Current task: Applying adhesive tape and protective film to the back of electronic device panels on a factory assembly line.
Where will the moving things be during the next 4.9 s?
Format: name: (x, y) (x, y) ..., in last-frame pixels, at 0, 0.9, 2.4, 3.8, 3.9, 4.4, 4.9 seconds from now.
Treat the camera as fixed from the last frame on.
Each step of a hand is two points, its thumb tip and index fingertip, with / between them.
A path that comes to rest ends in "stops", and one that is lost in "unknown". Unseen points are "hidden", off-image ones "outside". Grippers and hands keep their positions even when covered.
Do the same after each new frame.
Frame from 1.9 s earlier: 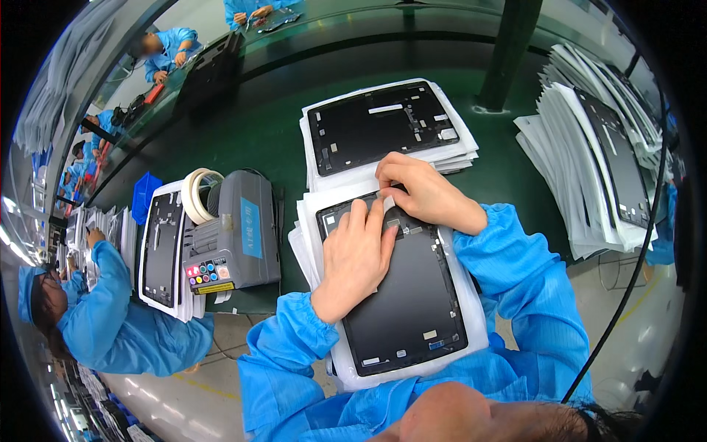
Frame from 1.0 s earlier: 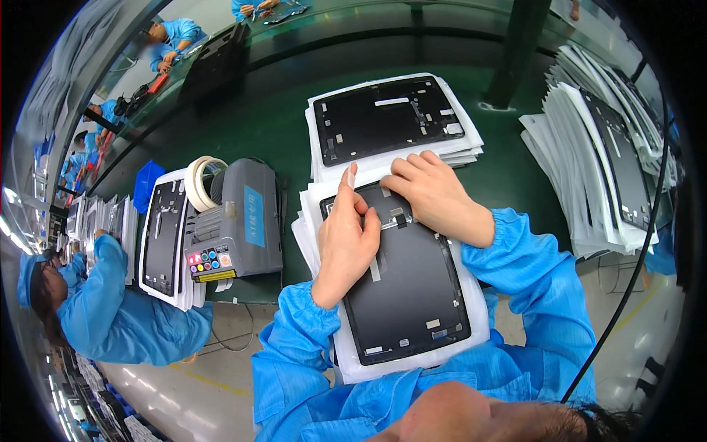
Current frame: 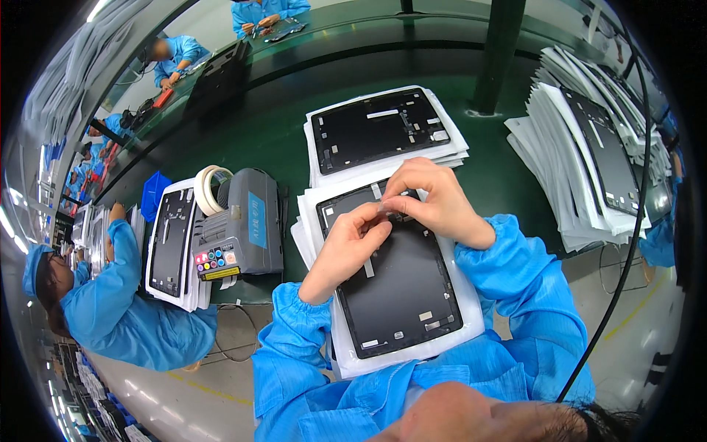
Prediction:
short translucent tape strip: (382, 208) (383, 200) (400, 184) stops
left hand: (390, 226)/(396, 213) (381, 209)/(380, 202) (395, 222)/(398, 207) (401, 222)/(398, 195) stops
right hand: (390, 201)/(391, 194) (393, 204)/(392, 194) (407, 184)/(412, 183) (406, 185)/(410, 183) (406, 185)/(410, 183) (405, 185)/(410, 185) (422, 187)/(414, 176)

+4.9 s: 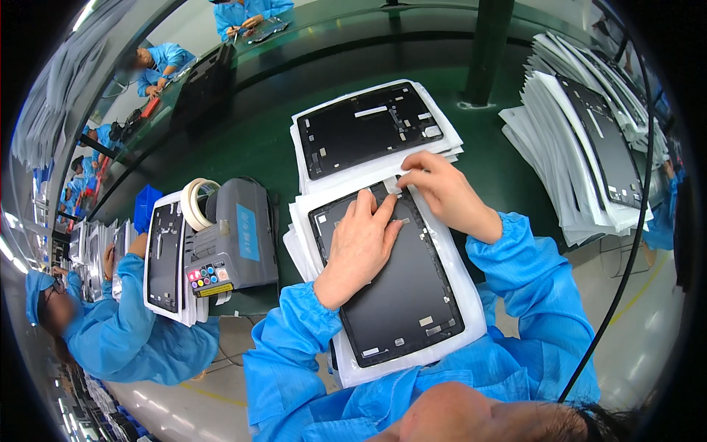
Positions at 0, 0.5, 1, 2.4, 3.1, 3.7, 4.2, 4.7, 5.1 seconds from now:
black panel on white foam sheet: (389, 273) (389, 273) (389, 273) (375, 128) (369, 125) (370, 125) (369, 131) stops
short translucent tape strip: (369, 194) (369, 194) (369, 194) (432, 115) (429, 113) stops
short translucent tape strip: (392, 186) (393, 186) (393, 186) (438, 131) (437, 127) (437, 127) (434, 132) stops
short translucent tape strip: hidden hidden hidden hidden (224, 297) (226, 296) (350, 246) (408, 176) (382, 208)
short translucent tape strip: hidden hidden hidden hidden (232, 294) (235, 293) (337, 249) (373, 222) (398, 229)
left hand: (397, 224)/(392, 198) (395, 224)/(390, 197) (299, 207)/(283, 200) (311, 146)/(289, 115) (219, 300)/(249, 310) (232, 298)/(247, 299) (340, 255)/(340, 255) (373, 234)/(374, 224) (387, 242)/(388, 231)
right hand: (415, 187)/(406, 176) (417, 190)/(392, 184) (427, 195)/(402, 190) (439, 115)/(439, 110) (445, 112)/(444, 110) (445, 113)/(444, 110) (376, 242)/(376, 220) (409, 174)/(410, 174) (383, 195)/(387, 191)

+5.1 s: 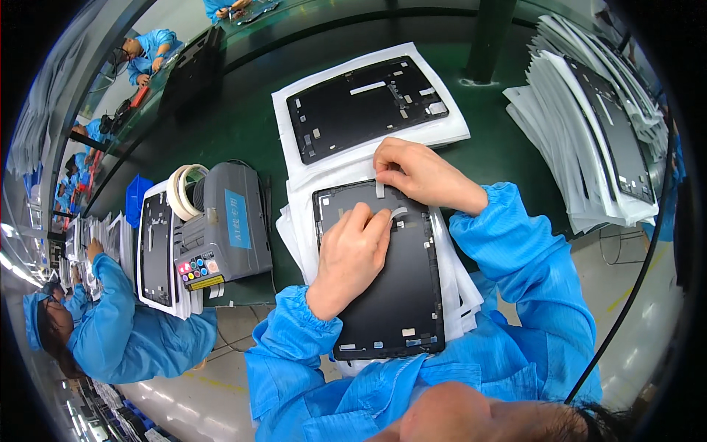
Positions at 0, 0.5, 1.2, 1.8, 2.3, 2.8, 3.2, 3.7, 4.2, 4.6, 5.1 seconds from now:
short translucent tape strip: (398, 212) (390, 200) (344, 173) (348, 176) (351, 175) (384, 207) (382, 192) (379, 196) (411, 168) (406, 186) (406, 184)
left hand: (386, 225)/(387, 214) (385, 222)/(381, 202) (374, 211)/(352, 170) (372, 214)/(348, 165) (371, 213)/(353, 165) (387, 218)/(395, 202) (375, 204)/(374, 191) (375, 203)/(375, 195) (383, 203)/(383, 196) (400, 224)/(405, 210) (401, 222)/(405, 209)
right hand: (381, 175)/(385, 171) (379, 175)/(382, 171) (414, 180)/(395, 169) (403, 195)/(381, 182) (417, 203)/(387, 193) (393, 204)/(393, 192) (397, 187)/(398, 180) (389, 200)/(388, 190) (415, 164)/(420, 165) (408, 176)/(413, 169) (407, 175)/(413, 168)

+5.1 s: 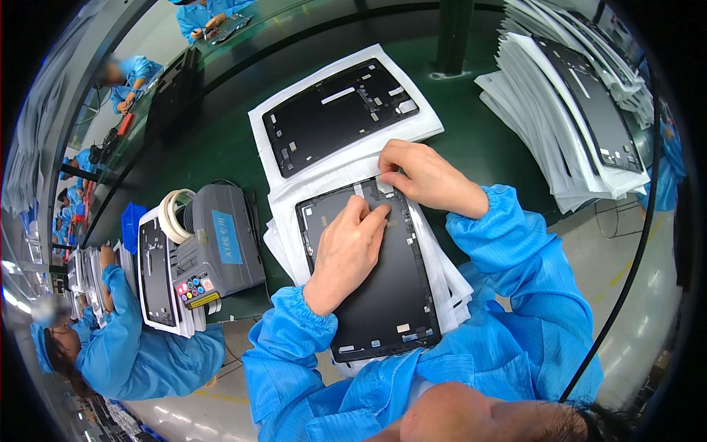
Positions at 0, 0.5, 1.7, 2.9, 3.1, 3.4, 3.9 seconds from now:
left hand: (383, 224)/(385, 210) (382, 223)/(384, 199) (380, 218)/(383, 195) (360, 214)/(362, 202) stops
right hand: (384, 177)/(390, 169) (384, 178)/(389, 170) (401, 191)/(383, 182) (368, 185)/(366, 175) (364, 183)/(365, 178) (364, 182)/(366, 178) (363, 178)/(370, 174)

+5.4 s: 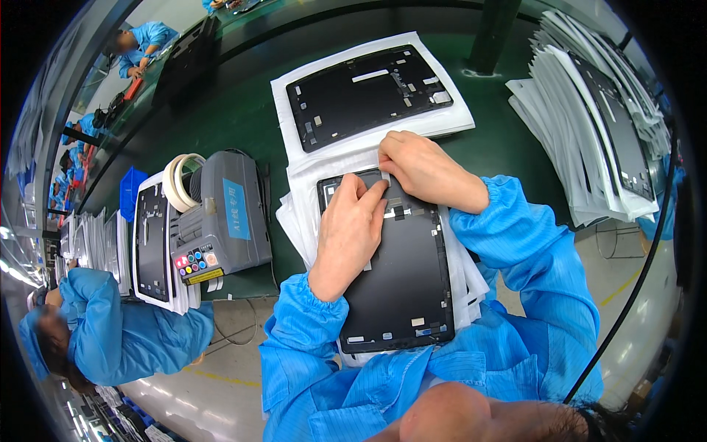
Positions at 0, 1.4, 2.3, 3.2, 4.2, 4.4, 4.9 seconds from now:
left hand: (382, 203)/(383, 184) (378, 200)/(364, 180) (378, 200)/(363, 180) (253, 150)/(253, 143) (320, 170)/(314, 166) (315, 158)/(310, 157) (325, 175)/(313, 151)
right hand: (387, 165)/(391, 161) (416, 188)/(396, 176) (417, 196)/(397, 185) (352, 148)/(336, 129) (416, 189)/(400, 178) (408, 187)/(388, 174) (441, 142)/(437, 130)

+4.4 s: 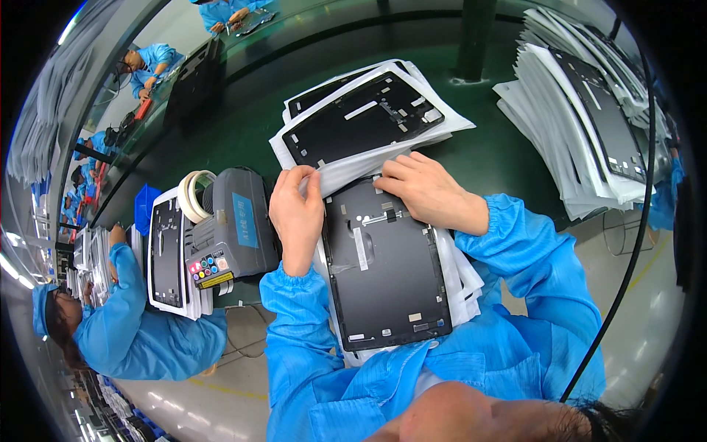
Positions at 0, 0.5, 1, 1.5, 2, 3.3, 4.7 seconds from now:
black panel on white foam sheet: (362, 120) (359, 122) (350, 112) (351, 108) (347, 100) (348, 95) hidden
black panel on white foam sheet: (387, 263) (387, 263) (387, 263) (387, 263) (387, 263) (389, 241) (354, 108)
short translucent tape strip: (432, 115) (429, 117) (422, 119) (416, 112) hidden hidden hidden
short translucent tape strip: (378, 186) (378, 186) (378, 186) (378, 186) (378, 186) (402, 160) (415, 96)
left hand: (314, 173)/(310, 172) (324, 188)/(313, 166) (302, 148)/(296, 135) (298, 151)/(285, 136) (287, 148)/(283, 133) (268, 208)/(280, 172) (234, 289)/(260, 298)
right hand: (402, 195)/(382, 184) (429, 151)/(423, 139) (427, 119)/(430, 103) (427, 114)/(423, 98) (406, 135)/(395, 119) (400, 149)/(398, 127) (439, 87)/(445, 71)

